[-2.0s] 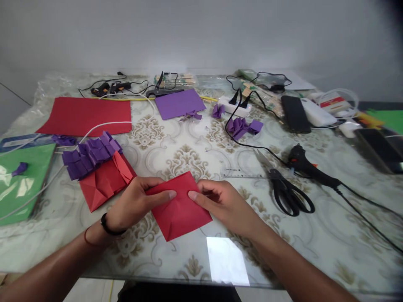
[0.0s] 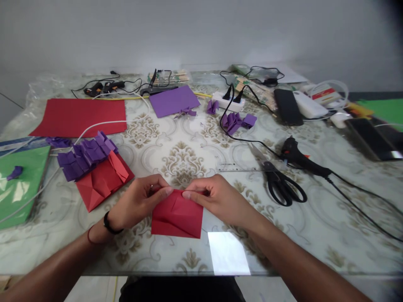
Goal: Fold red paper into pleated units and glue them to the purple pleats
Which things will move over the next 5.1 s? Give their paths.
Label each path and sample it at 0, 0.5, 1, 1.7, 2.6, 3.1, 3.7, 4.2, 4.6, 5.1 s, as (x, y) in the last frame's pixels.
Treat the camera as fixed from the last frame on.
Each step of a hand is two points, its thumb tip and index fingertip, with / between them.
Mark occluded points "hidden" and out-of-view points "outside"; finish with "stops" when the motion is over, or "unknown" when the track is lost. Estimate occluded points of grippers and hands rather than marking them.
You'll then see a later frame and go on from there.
small creased red paper: (178, 213) (174, 216) (173, 218) (182, 216) (170, 179) (175, 175) (174, 174) (181, 175) (177, 175) (174, 182)
left hand: (174, 189)/(171, 197) (174, 194)/(175, 201) (177, 196)/(177, 204) (159, 203)/(156, 208) (168, 180)/(161, 176) (159, 175)/(161, 162) (158, 192)/(163, 155) (160, 173)/(154, 198) (157, 173)/(162, 164) (160, 187)/(164, 162)
right hand: (181, 193)/(183, 203) (182, 190)/(181, 198) (181, 196)/(180, 201) (188, 198)/(189, 203) (190, 178)/(184, 166) (189, 175)/(193, 149) (199, 196)/(189, 159) (199, 167)/(208, 188) (198, 175)/(199, 187) (195, 179)/(200, 183)

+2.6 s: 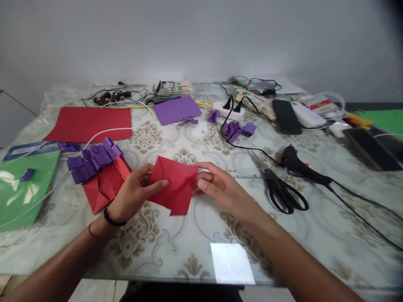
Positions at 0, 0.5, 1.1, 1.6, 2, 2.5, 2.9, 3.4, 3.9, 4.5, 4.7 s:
small creased red paper: (173, 184) (178, 179) (178, 179) (184, 180) (180, 180) (178, 186) (184, 188) (184, 186) (183, 193) (182, 198) (179, 196)
left hand: (172, 184)/(165, 181) (163, 179)/(165, 167) (162, 195)/(167, 160) (164, 177)/(158, 201) (162, 177)/(166, 169) (164, 191)/(168, 167) (158, 192)/(169, 170) (149, 182)/(164, 171) (170, 203)/(171, 178) (167, 186)/(168, 185) (167, 182)/(160, 191)
right hand: (193, 182)/(187, 171) (192, 180)/(195, 155) (201, 200)/(192, 165) (201, 173)/(210, 193) (200, 180)/(201, 192) (198, 184)/(202, 188) (204, 177)/(210, 188) (195, 189)/(189, 179) (192, 189)/(190, 177) (192, 187)/(190, 181) (193, 186)/(192, 182)

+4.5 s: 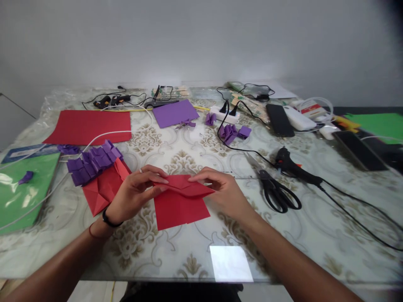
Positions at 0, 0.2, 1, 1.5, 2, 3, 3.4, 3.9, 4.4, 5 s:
small creased red paper: (181, 198) (178, 196) (175, 198) (180, 194) (177, 191) (178, 190) (176, 192) (175, 197) stops
left hand: (166, 187)/(167, 186) (166, 183)/(160, 191) (172, 190)/(170, 185) (173, 185)/(167, 188) (172, 185)/(164, 168) (163, 176)/(154, 170) (177, 191)/(177, 186) (179, 190)/(177, 185) (176, 193)/(172, 194) (176, 192)/(171, 186)
right hand: (191, 188)/(189, 182) (192, 187)/(190, 182) (182, 189)/(184, 186) (183, 186)/(183, 184) (184, 186)/(193, 168) (187, 179)/(192, 191) (185, 182)/(187, 191) (181, 187)/(183, 191) (184, 189)/(189, 198) (191, 183)/(206, 203)

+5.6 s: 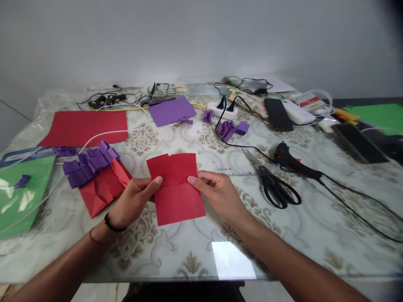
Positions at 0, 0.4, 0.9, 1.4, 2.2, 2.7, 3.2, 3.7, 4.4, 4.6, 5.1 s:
small creased red paper: (176, 188) (176, 191) (175, 199) (178, 187) (170, 213) stops
left hand: (162, 178)/(157, 199) (172, 188)/(173, 195) (177, 196)/(176, 196) (164, 181)/(151, 203) (172, 206)/(176, 193) (174, 221)/(180, 197) (176, 221)/(178, 194) (178, 220)/(176, 190) stops
right hand: (188, 176)/(195, 192) (179, 188)/(178, 190) (175, 198)/(175, 193) (190, 175)/(189, 190) (184, 223)/(173, 210) (189, 212)/(181, 203) (177, 187)/(177, 189) (190, 209)/(185, 185) (192, 214)/(183, 191) (191, 209)/(177, 192) (184, 209)/(173, 189)

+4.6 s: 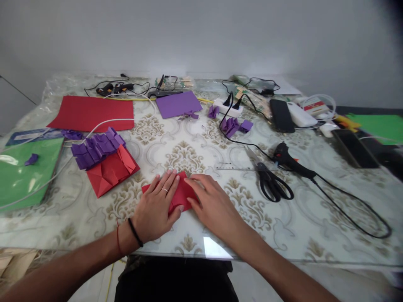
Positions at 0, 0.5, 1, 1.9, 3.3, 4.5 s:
large black-handled scissors: (267, 174) (267, 174) (267, 174) (267, 174) (293, 216) (217, 193)
left hand: (181, 204)/(181, 178) (180, 205)/(180, 177) (179, 204)/(180, 178) (181, 207)/(192, 185) (177, 193)/(167, 188) (173, 186)/(183, 176)
right hand: (191, 195)/(179, 179) (185, 195)/(175, 177) (187, 196)/(181, 175) (217, 229)/(194, 206) (292, 234)/(271, 199) (218, 208)/(202, 193)

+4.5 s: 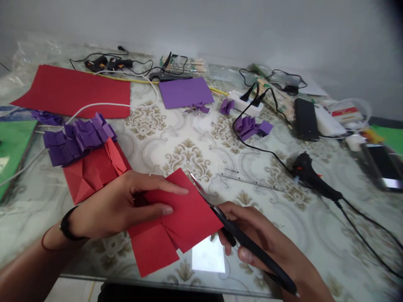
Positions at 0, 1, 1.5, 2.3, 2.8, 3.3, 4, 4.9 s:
large black-handled scissors: (239, 232) (230, 229) (229, 229) (229, 228) (235, 227) (232, 232) (227, 229) (226, 225)
left hand: (172, 207)/(187, 194) (172, 208)/(187, 193) (174, 208)/(188, 193) (173, 209)/(189, 192) (174, 210)/(188, 197) (176, 216)/(191, 203) (176, 214)/(189, 202) unknown
right hand: (237, 253)/(209, 216) (223, 249)/(208, 224) (223, 249)/(203, 216) (216, 241)/(203, 214) (240, 256)/(212, 213) (229, 256)/(204, 214) (219, 251)/(202, 211) (215, 242)/(202, 208)

